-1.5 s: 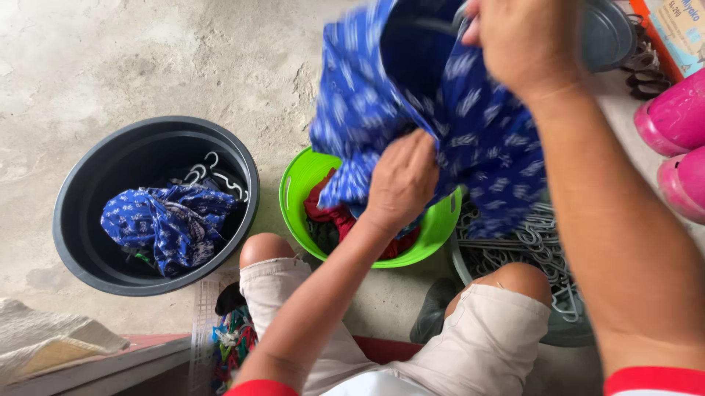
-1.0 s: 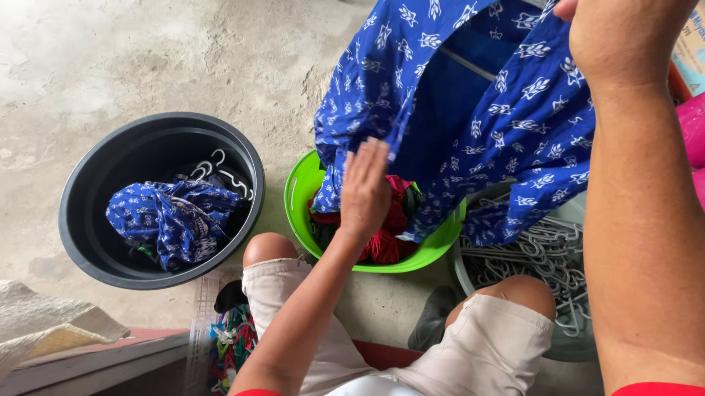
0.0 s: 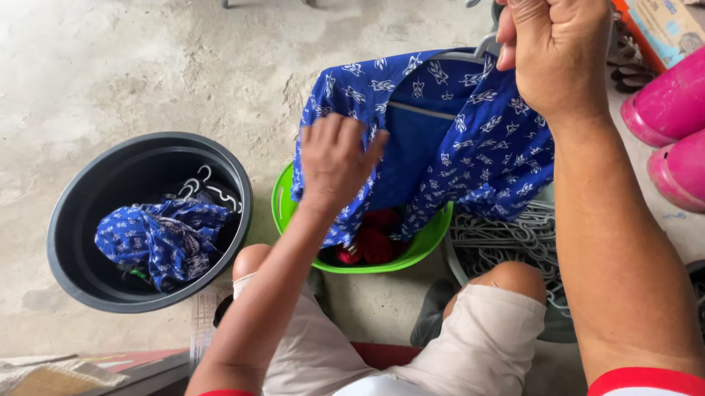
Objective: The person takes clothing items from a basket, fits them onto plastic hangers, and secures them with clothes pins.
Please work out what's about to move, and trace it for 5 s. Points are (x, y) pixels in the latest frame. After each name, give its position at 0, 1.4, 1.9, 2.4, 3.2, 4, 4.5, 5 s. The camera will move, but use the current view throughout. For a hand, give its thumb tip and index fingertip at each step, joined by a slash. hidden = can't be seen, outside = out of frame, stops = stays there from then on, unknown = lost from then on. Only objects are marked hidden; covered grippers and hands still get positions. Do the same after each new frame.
blue floral shirt: (430, 143) (418, 167) (428, 158) (425, 134) (382, 214) (389, 213) stops
gray plastic hanger: (452, 88) (445, 129) (463, 112) (446, 84) (396, 175) (396, 179) (398, 173) (399, 174)
left hand: (375, 130)/(357, 130) (443, 223)/(438, 220) (413, 223)/(411, 216) (382, 175)/(376, 170) (391, 247)/(384, 245) (377, 218)/(377, 205) (368, 212)/(365, 202) (376, 227)/(371, 209)
right hand: outside/(501, 17) (493, 49)/(483, 72) (539, 30)/(519, 47) (567, 6)/(541, 41) (419, 155)/(423, 156) (404, 237)/(401, 242) (401, 246)/(406, 235) (409, 238)/(407, 239)

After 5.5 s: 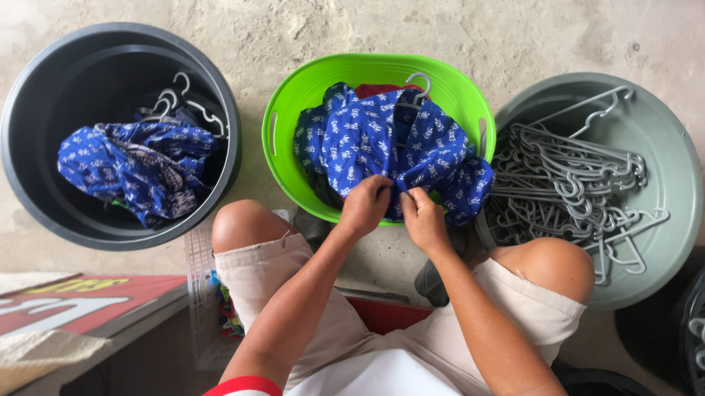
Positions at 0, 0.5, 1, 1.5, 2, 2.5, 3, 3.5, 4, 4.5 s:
blue floral shirt: (397, 151) (391, 164) (336, 192) (267, 223) (254, 219) (253, 219) (255, 216) (300, 206) (341, 195) (348, 186)
gray plastic hanger: (410, 106) (405, 125) (349, 162) (267, 195) (257, 202) (255, 203) (258, 196) (313, 170) (383, 155) (387, 149)
teal clothespin: hidden hidden hidden hidden hidden hidden (202, 283) (230, 200) (389, 224) (376, 218)
left hand: (386, 189)/(388, 182) (400, 188)/(400, 177) (284, 205)/(282, 195) (235, 291)/(235, 288) (248, 279)/(246, 277) (227, 286)/(221, 280) (207, 281)/(202, 279) (233, 215)/(221, 182) (387, 244)/(380, 221) (372, 232)/(370, 211)
right hand: (404, 195)/(407, 198) (397, 192)/(400, 190) (295, 189)/(310, 195) (230, 255)/(237, 246) (224, 258)/(228, 252) (223, 259)/(227, 254) (219, 257)/(223, 251) (289, 224)/(299, 219) (388, 222)/(389, 210) (377, 237)/(375, 204)

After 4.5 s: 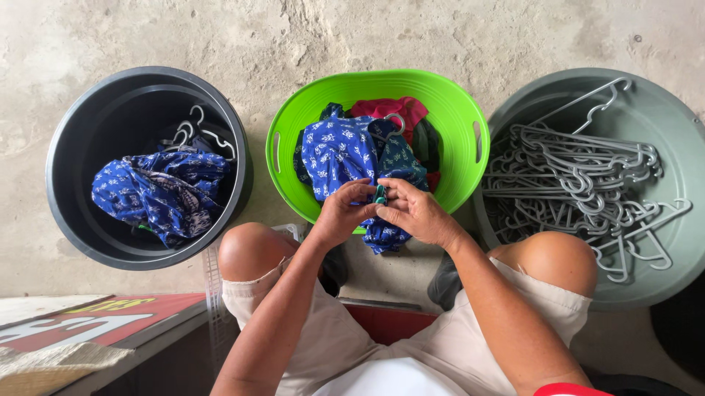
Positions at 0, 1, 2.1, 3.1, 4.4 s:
teal clothespin: (381, 195) (401, 180) (408, 196) (392, 216) (380, 175)
left hand: (378, 208)/(377, 190) (383, 207)/(376, 190) (371, 207)/(362, 187) (365, 190)/(362, 189) (369, 192)/(367, 187)
right hand: (381, 210)/(379, 182) (421, 173)/(403, 172) (383, 190)/(386, 202) (369, 214)/(370, 220) (384, 171)/(381, 160)

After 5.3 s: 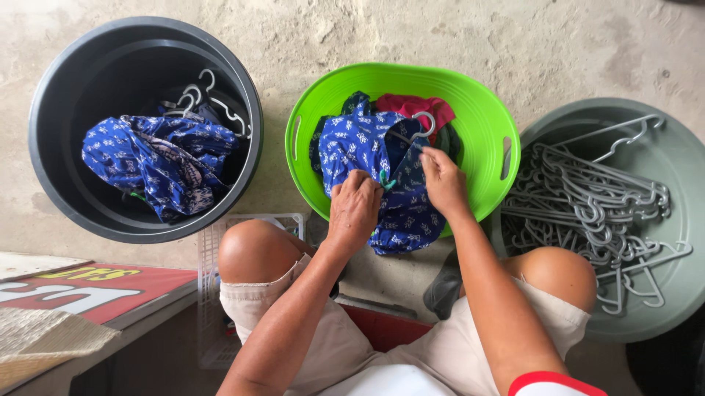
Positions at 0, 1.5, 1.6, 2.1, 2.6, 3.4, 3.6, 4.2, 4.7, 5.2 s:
blue floral shirt: (380, 176) outside (412, 1) (270, 72) (108, 60) (121, 161) stops
gray plastic hanger: (411, 137) hidden hidden (47, 50) (114, 89) (144, 106) stops
teal clothespin: (386, 181) outside (442, 20) (253, 116) outside (104, 156) stops
red garment: hidden (387, 193) (387, 193) (387, 193) (387, 193) (387, 193) (387, 193) (390, 173) (420, 124) (390, 118)
left hand: (381, 191)/(379, 188) (319, 69)/(310, 50) (335, 96)/(327, 79) (379, 124)/(331, 91) (48, 38)/outside (149, 202)/(99, 196) (197, 137)/(165, 107) (390, 161)/(396, 118) (380, 113)/(382, 97) (372, 79)/(388, 66)

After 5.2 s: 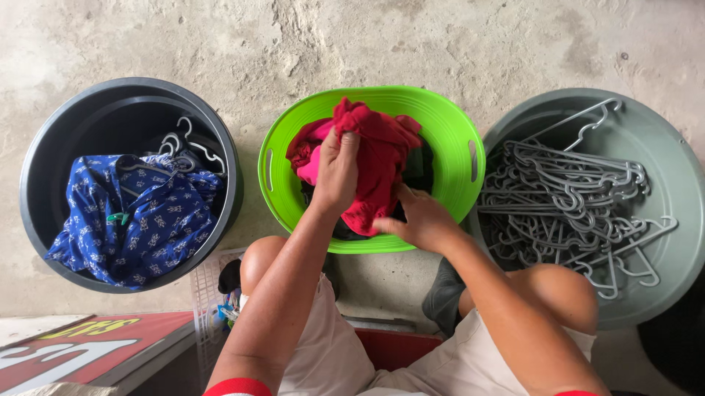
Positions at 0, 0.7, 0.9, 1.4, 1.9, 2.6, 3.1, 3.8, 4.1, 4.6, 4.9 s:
red garment: (372, 163) (429, 159) (399, 164) (389, 169) (408, 173) (405, 173) (394, 170) (380, 160) (385, 161) (383, 150) (365, 156)
left hand: (354, 128)/(369, 116) (374, 151)/(358, 119) (371, 145)/(368, 115) (367, 140)/(339, 120) (415, 185)/(408, 175) (386, 155)/(383, 150) (420, 199)/(406, 157) (345, 138)/(349, 124) (298, 116)/(292, 125) (386, 62)/(373, 98) (346, 38)/(356, 74)
right hand: (384, 214)/(395, 184) (538, 141)/(530, 137) (476, 143)/(475, 135) (409, 190)/(404, 178) (443, 150)/(434, 154) (402, 198)/(408, 181) (444, 163)/(425, 154) (440, 188)/(442, 165) (486, 143)/(478, 132) (355, 210)/(376, 177) (410, 157)/(406, 144)

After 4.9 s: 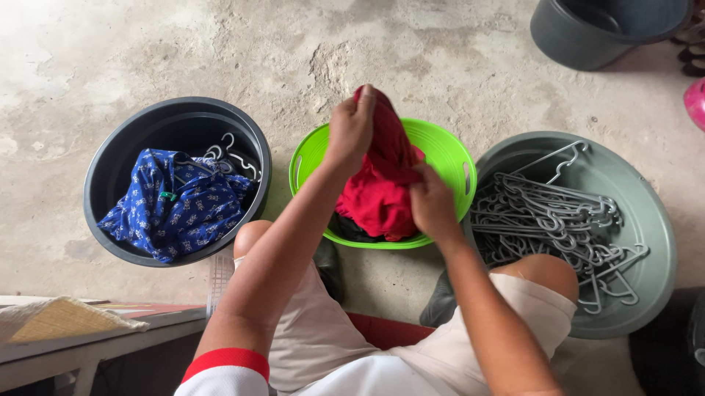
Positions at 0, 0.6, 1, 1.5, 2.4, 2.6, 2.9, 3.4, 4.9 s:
red garment: (380, 171) (418, 128) (438, 133) (415, 159) (405, 159) (396, 198) (389, 207) (396, 213) (416, 228)
left hand: (371, 88)/(376, 115) (348, 78)/(353, 82) (396, 126)/(398, 115) (407, 105)/(400, 102) (352, 121)/(346, 110) (375, 178)/(364, 175) (424, 243)/(426, 220) (421, 256)/(432, 223) (446, 292)/(439, 280)
right hand: (415, 180)/(411, 171) (485, 76)/(480, 76) (494, 45)/(488, 44) (426, 151)/(443, 121) (509, 107)/(515, 94) (444, 196)/(454, 211) (402, 226)/(405, 240) (412, 207)/(418, 215) (428, 233)/(432, 225)

